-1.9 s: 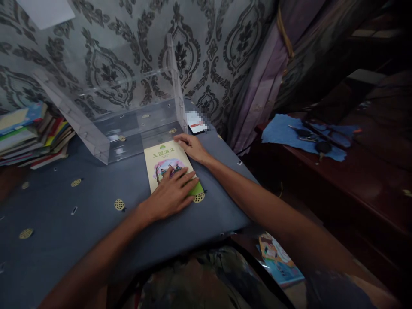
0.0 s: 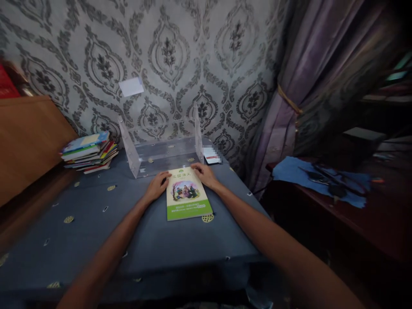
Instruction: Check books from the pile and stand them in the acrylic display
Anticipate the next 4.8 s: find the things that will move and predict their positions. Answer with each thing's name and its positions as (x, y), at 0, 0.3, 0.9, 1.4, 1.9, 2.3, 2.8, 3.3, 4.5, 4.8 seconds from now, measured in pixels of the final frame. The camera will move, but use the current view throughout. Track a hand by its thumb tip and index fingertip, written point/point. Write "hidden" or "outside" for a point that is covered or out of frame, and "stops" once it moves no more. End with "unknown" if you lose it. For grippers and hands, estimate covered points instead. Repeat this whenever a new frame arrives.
cream and green illustrated book: (186, 191) (186, 192) (186, 192) (186, 193) (185, 192) (186, 193) (186, 193) (187, 193) (176, 198) (172, 200)
left hand: (168, 180)/(172, 176) (168, 179)/(172, 175) (167, 180)/(172, 176) (167, 180)/(172, 176) (167, 180)/(172, 176) (167, 180)/(172, 176) (167, 180)/(171, 176) (175, 181)/(177, 176) stops

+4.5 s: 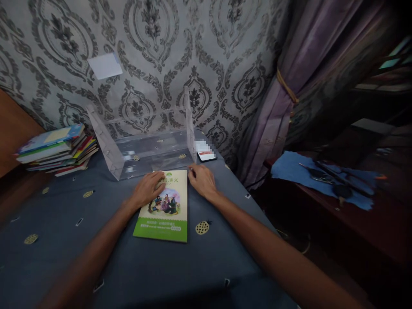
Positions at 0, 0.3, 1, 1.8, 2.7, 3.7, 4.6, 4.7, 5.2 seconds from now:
cream and green illustrated book: (165, 203) (160, 206) (151, 207) (151, 208) (153, 208) (157, 208) (161, 202) stops
left hand: (164, 184)/(166, 179) (165, 182)/(166, 181) (180, 195)/(176, 190) (178, 193)/(176, 190) (154, 190)/(155, 185) (148, 192)/(150, 193) (174, 238)/(175, 217) (174, 245)/(177, 219) (173, 238)/(174, 225)
right hand: (190, 172)/(185, 169) (189, 169)/(184, 169) (185, 170)/(181, 177) (189, 167)/(184, 174) (180, 180)/(179, 186) (181, 179)/(178, 179) (177, 188)/(172, 187) (176, 192)/(170, 191) (174, 218)/(165, 207)

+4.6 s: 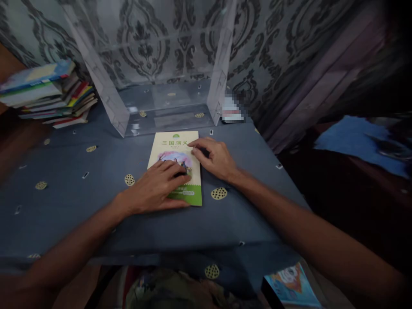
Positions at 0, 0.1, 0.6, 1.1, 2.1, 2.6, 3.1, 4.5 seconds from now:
cream and green illustrated book: (175, 165) (175, 165) (175, 165) (175, 165) (173, 169) (187, 167) (186, 164) (186, 163)
left hand: (188, 202)/(190, 181) (188, 208)/(192, 184) (188, 202)/(188, 189) (185, 197)/(188, 189) (154, 152)/(157, 142) (169, 152)/(167, 143) (164, 142)/(166, 137) (163, 142)/(168, 139)
right hand: (194, 150)/(187, 149) (193, 155)/(185, 153) (190, 182)/(179, 170) (193, 212)/(173, 164) (192, 165)/(188, 153) (196, 158)/(191, 149) (196, 149)/(190, 143) (195, 143)/(191, 136)

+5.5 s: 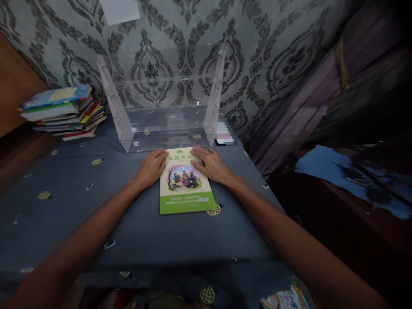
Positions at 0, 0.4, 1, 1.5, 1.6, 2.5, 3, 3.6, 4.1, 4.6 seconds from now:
cream and green illustrated book: (184, 179) (184, 179) (184, 178) (184, 177) (184, 178) (178, 181) (159, 175) (160, 173) (159, 173) (159, 178)
left hand: (164, 160)/(169, 154) (165, 160)/(169, 154) (181, 173)/(186, 168) (201, 211)/(216, 211) (198, 213)/(214, 214) (161, 196)/(164, 199) (175, 190)/(174, 177) (176, 184)/(175, 180) (177, 185)/(174, 180) (153, 166)/(152, 162)
right hand: (192, 162)/(188, 153) (197, 171)/(192, 162) (211, 179)/(200, 173) (211, 179)/(202, 176) (212, 180)/(201, 177) (201, 199)/(192, 195) (149, 241)/(147, 235) (208, 156)/(200, 158) (195, 174)/(190, 176) (192, 177)/(188, 178)

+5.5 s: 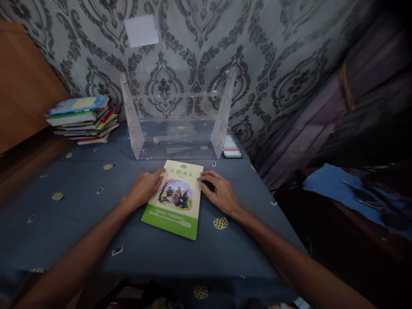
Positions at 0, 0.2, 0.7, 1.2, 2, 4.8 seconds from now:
cream and green illustrated book: (175, 196) (180, 193) (182, 191) (181, 193) (189, 174) (209, 48)
left hand: (161, 177)/(164, 170) (162, 175)/(165, 169) (163, 173)/(165, 168) (165, 169)/(163, 161) (165, 143)/(173, 151) unknown
right hand: (201, 183)/(195, 181) (199, 178)/(193, 175) (194, 181)/(189, 173) (184, 201)/(184, 177) (219, 153)/(208, 148) (237, 29)/(232, 28)

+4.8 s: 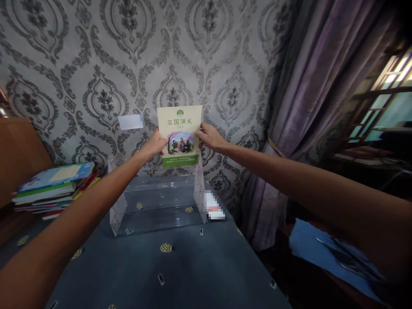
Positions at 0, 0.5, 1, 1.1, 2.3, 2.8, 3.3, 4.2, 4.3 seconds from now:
blue book with pale yellow panel: (61, 174) (61, 174) (61, 174) (61, 174) (61, 174) (60, 174) (59, 182) (57, 306) outside
right hand: (196, 132)/(192, 130) (195, 132)/(195, 139) (195, 132)/(195, 140) (195, 133)/(195, 141) (139, 282)/(134, 280) unknown

